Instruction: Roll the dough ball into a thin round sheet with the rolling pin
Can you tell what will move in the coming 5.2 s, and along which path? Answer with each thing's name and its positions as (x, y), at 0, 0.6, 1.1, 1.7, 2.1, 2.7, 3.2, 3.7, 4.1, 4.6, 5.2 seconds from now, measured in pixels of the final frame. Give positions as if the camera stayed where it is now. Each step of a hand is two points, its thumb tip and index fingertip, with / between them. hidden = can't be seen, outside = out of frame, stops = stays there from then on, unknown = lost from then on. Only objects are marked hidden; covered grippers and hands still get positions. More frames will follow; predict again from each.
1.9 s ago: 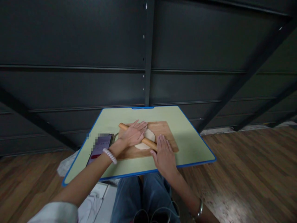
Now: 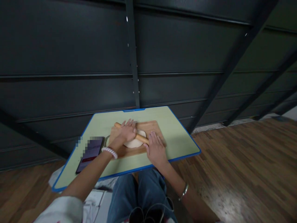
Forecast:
wooden rolling pin: (135, 135) (130, 137) (128, 134) (130, 132) (128, 133) (131, 134) (128, 144) (133, 146) (131, 144) (123, 142) (132, 147)
left hand: (136, 128)/(135, 122) (131, 134)/(130, 128) (136, 127)/(135, 125) (134, 124)/(134, 123) (131, 123)/(129, 121) (135, 130)/(133, 123) (130, 149)/(132, 137) (119, 170)/(126, 154) (120, 168)/(121, 160) (110, 164)/(111, 162) (120, 168)/(119, 162)
right hand: (145, 144)/(149, 134) (143, 140)/(148, 132) (143, 122)/(143, 119) (136, 116)/(136, 115) (138, 119)/(137, 118) (146, 134)/(144, 128) (147, 144)/(144, 138) (134, 135)/(130, 129) (120, 134)/(119, 128) (106, 131)/(108, 127) (129, 136)/(126, 133)

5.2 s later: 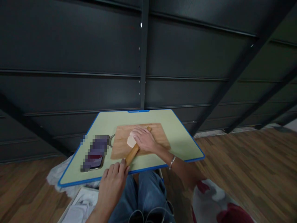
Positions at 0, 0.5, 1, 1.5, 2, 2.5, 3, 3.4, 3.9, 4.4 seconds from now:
wooden rolling pin: (137, 147) (135, 152) (135, 144) (134, 135) (133, 134) (135, 139) (138, 149) (136, 145) (135, 135) (134, 130)
left hand: (125, 168)/(124, 162) (127, 157)/(130, 147) (133, 144)/(132, 134) (133, 127)/(133, 123) (133, 125)/(132, 122) (131, 134)/(132, 128) (133, 153)/(132, 141) (132, 146)/(129, 135) (133, 128)/(131, 127) (138, 119)/(135, 122)
right hand: (135, 137)/(132, 134) (150, 151)/(148, 143) (146, 144)/(147, 133) (142, 124)/(145, 122) (144, 121)/(146, 122) (148, 133)/(147, 128) (149, 153)/(151, 142) (146, 147)/(149, 135) (140, 132)/(143, 124) (139, 121)/(141, 122)

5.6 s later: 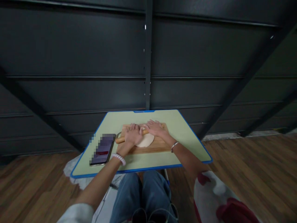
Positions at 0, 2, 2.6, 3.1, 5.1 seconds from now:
wooden rolling pin: (138, 134) (132, 134) (133, 135) (137, 136) (135, 128)
left hand: (142, 129)/(138, 126) (133, 140)/(127, 132) (134, 140)/(129, 134) (138, 145)/(133, 134) (133, 127)/(131, 124)
right hand: (145, 126)/(145, 126) (120, 124)/(122, 122) (129, 125)/(129, 125) (140, 129)/(140, 127) unknown

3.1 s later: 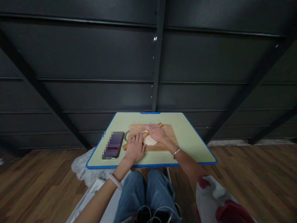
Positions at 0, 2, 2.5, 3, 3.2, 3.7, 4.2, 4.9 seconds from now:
wooden rolling pin: (144, 135) (142, 128) (144, 133) (150, 126) (156, 124) (156, 128) stops
left hand: (145, 144)/(141, 133) (141, 127)/(138, 124) (142, 140)/(141, 130) (139, 135)/(143, 133) (142, 130)/(143, 129) (141, 130)/(140, 133) (141, 133)/(141, 134) (139, 128)/(141, 129)

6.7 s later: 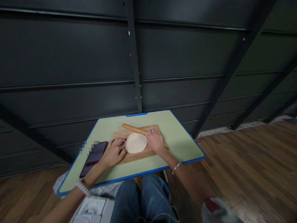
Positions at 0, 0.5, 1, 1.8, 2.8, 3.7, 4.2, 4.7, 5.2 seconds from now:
wooden rolling pin: (142, 132) (133, 136) (136, 139) (130, 142) (129, 142) (133, 137) (133, 136) (132, 141) (151, 117)
left hand: (125, 149)/(128, 147) (127, 150)/(127, 145) (125, 136)/(128, 132) (125, 146)/(125, 137) (125, 145)/(124, 135) (130, 132)/(129, 127) (129, 132)/(130, 128) (136, 159)/(138, 145) (145, 146)/(143, 138)
right hand: (147, 135)/(148, 133) (143, 139)/(142, 135) (144, 143)/(140, 138) (138, 145)/(138, 134) (136, 143)/(137, 133) (138, 133)/(140, 127) (139, 133)/(141, 128) (145, 144)/(141, 138) (154, 128)/(153, 127)

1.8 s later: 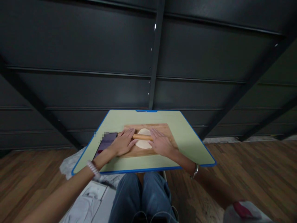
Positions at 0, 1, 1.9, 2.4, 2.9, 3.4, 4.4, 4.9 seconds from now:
wooden rolling pin: (141, 137) (140, 137) (144, 132) (144, 132) (143, 137) (165, 116) (165, 122) (167, 122)
round sheet of pale dough: (145, 139) (145, 139) (145, 139) (145, 139) (145, 139) (146, 137) (148, 131) (147, 134)
left hand: (136, 141)/(136, 131) (136, 139)/(136, 129) (141, 127)/(140, 123) (140, 127)/(140, 123) (147, 154)/(150, 141) (155, 143)/(153, 135) (150, 126)/(148, 129) unknown
right hand: (149, 141)/(149, 131) (148, 139)/(149, 130) (150, 130)/(151, 124) (150, 129)/(152, 125) (155, 141)/(152, 135) (167, 127)/(165, 125) stops

